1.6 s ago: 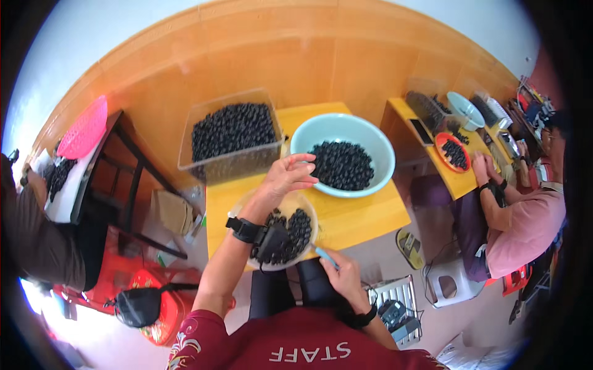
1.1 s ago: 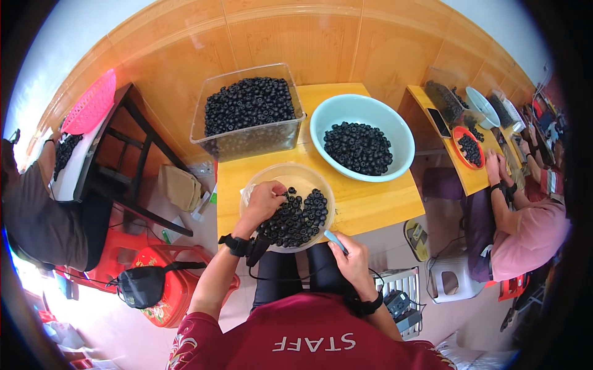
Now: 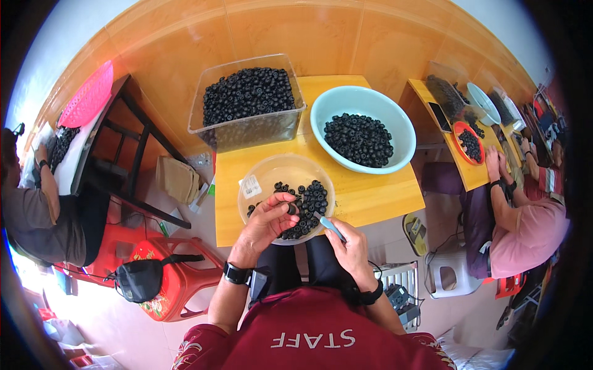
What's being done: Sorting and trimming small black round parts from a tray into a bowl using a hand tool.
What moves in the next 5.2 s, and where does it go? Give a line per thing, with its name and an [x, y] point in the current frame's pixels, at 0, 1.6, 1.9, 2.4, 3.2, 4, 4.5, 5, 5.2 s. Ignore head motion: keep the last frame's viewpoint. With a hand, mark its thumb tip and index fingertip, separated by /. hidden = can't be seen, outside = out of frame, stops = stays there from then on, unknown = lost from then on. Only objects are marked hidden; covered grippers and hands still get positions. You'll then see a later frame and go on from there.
blue-handled trimming knife: [329, 226] [311, 230] [311, 224] [323, 222] [326, 231] [333, 235] [334, 236] [331, 229] [322, 225]
small black round part: [292, 209] [297, 223] [293, 227] [291, 225] hidden hidden hidden hidden hidden
small black round part: hidden hidden hidden hidden hidden hidden hidden [290, 202] [295, 214]
left hand: [285, 207]/[291, 199] [287, 220]/[292, 214] [286, 224]/[292, 219] [283, 224]/[288, 216] [290, 206]/[287, 206] [269, 197]/[269, 190] [277, 189]/[281, 181] [285, 200]/[289, 193] [287, 213]/[292, 208]
right hand: [328, 230]/[330, 220] [313, 237]/[312, 225] [316, 230]/[315, 219] [323, 226]/[323, 218] [327, 238]/[327, 229] [332, 238]/[333, 230] [331, 238]/[332, 228] [329, 234]/[329, 224] [323, 230]/[323, 219]

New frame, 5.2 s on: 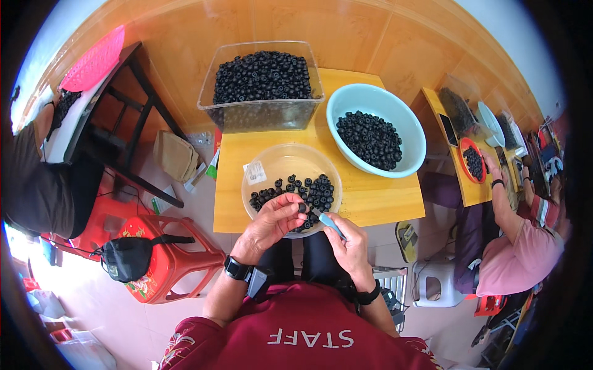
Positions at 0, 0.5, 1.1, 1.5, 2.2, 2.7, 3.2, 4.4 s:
blue-handled trimming knife: [328, 222] [317, 225] [333, 208] [328, 215] [323, 221] [343, 231] [341, 231] [332, 221]
small black round part: [302, 207] [303, 216] [301, 228] [297, 213] hidden hidden hidden hidden
left hand: [294, 205]/[299, 200] [294, 212]/[300, 205] [295, 226]/[298, 221] [290, 214]/[294, 204] [292, 196]/[289, 196] [378, 120]/[361, 113] [284, 176]/[286, 172] [293, 200]/[300, 193]
right hand: [328, 227]/[330, 215] [317, 233]/[318, 220] [335, 214]/[335, 206] [329, 222]/[329, 214] [326, 228]/[328, 219] [341, 237]/[344, 226] [339, 235]/[342, 225] [329, 226]/[332, 214]

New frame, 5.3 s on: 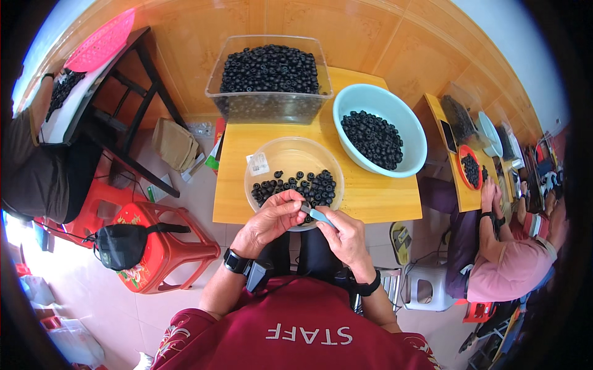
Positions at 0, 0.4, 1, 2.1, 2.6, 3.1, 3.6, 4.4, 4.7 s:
blue-handled trimming knife: [319, 216] [321, 197] [323, 206] [346, 230] [338, 226] [338, 229] [326, 217] [312, 216] [310, 215]
small black round part: [305, 206] [298, 215] [294, 201] hidden hidden hidden hidden hidden hidden
left hand: [297, 202]/[300, 197] [291, 210]/[292, 207] [287, 202]/[292, 192] [356, 141]/[354, 133] [262, 174]/[265, 166] [277, 176]/[279, 168] [290, 194]/[295, 189] [288, 203]/[294, 196] [287, 203]/[294, 199]
right hand: [319, 222]/[319, 210] [324, 205]/[324, 196] [324, 213]/[326, 204] [344, 233]/[346, 224] [335, 229]/[338, 221] [336, 231]/[338, 222] [324, 221]/[325, 211] [311, 223]/[312, 211] [310, 222]/[311, 210]

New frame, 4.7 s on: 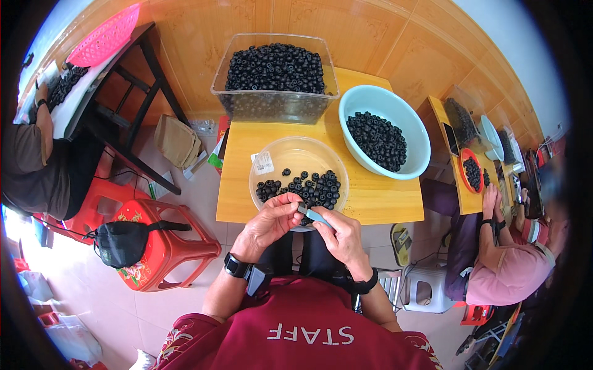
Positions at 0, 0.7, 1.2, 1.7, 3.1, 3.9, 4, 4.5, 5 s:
blue-handled trimming knife: [315, 216] [329, 197] [347, 204] [337, 207] [379, 212] [386, 210] [388, 210] [400, 223] [407, 249]
small black round part: [301, 206] [289, 206] [289, 201] hidden hidden hidden hidden hidden hidden
left hand: [293, 203]/[299, 199] [282, 206]/[288, 199] [281, 204]/[286, 193] [288, 196]/[283, 193] [241, 192]/[239, 179] [241, 187]/[240, 176] [243, 188]/[241, 176] [249, 191]/[245, 177] [251, 197]/[248, 182]
right hand: [315, 222]/[316, 211] [330, 204]/[330, 197] [339, 208]/[344, 197] [331, 213]/[343, 197] [374, 215]/[379, 210] [378, 215]/[384, 202] [380, 216]/[386, 203] [391, 228]/[388, 232] [374, 266]/[372, 260]

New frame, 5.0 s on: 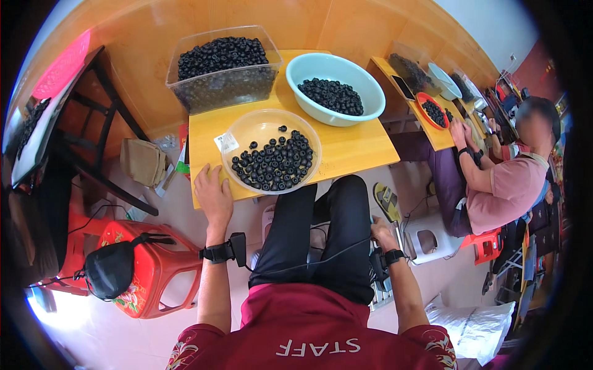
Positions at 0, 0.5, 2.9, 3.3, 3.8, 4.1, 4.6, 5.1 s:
blue-handled trimming knife: [393, 193] [408, 217] [371, 167] [370, 166] [371, 172] stops
left hand: [224, 182]/[217, 167] [224, 182]/[218, 168] [221, 179]/[215, 167] [224, 186]/[220, 168] [228, 197]/[223, 169] [216, 187]/[215, 171] [252, 149]/[250, 143] [262, 153]/[257, 147]
right hand: [367, 224]/[364, 221] [394, 232]/[391, 222] [365, 174]/[358, 169] [365, 172]/[361, 170] [367, 178]/[362, 174] stops

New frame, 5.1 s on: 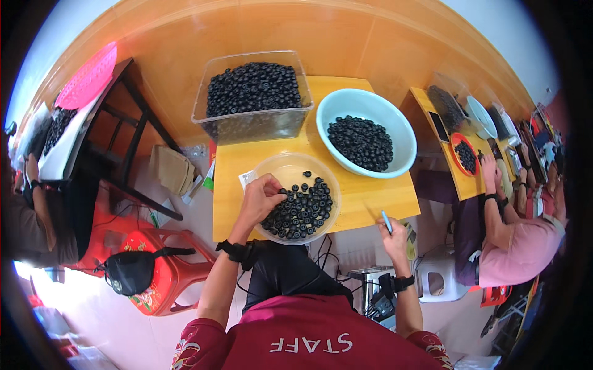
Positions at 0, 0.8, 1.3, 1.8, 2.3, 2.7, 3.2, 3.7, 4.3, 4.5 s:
blue-handled trimming knife: [386, 221] [325, 219] [307, 220] [309, 218] [318, 202] [318, 205] [320, 215] [315, 225] [347, 163] [351, 185]
small black round part: [282, 191] [297, 211] [296, 212] [297, 209] [295, 221] [289, 209] hidden hidden hidden hidden
left hand: [283, 196]/[279, 189] [292, 214]/[294, 205] [288, 213]/[293, 205] [290, 209]/[292, 204] [288, 216]/[292, 211] [283, 210]/[287, 202] [281, 211]/[279, 206] [305, 221]/[303, 211] [288, 203]/[289, 199] [298, 181]/[296, 174]
right hand: [381, 225]/[381, 221] [336, 228]/[335, 218] [319, 230]/[316, 216] [321, 227]/[318, 213] [326, 216]/[323, 204] [328, 214]/[326, 203] [316, 226]/[320, 209] [307, 231]/[308, 216] [347, 168]/[347, 156] [346, 188]/[348, 179]

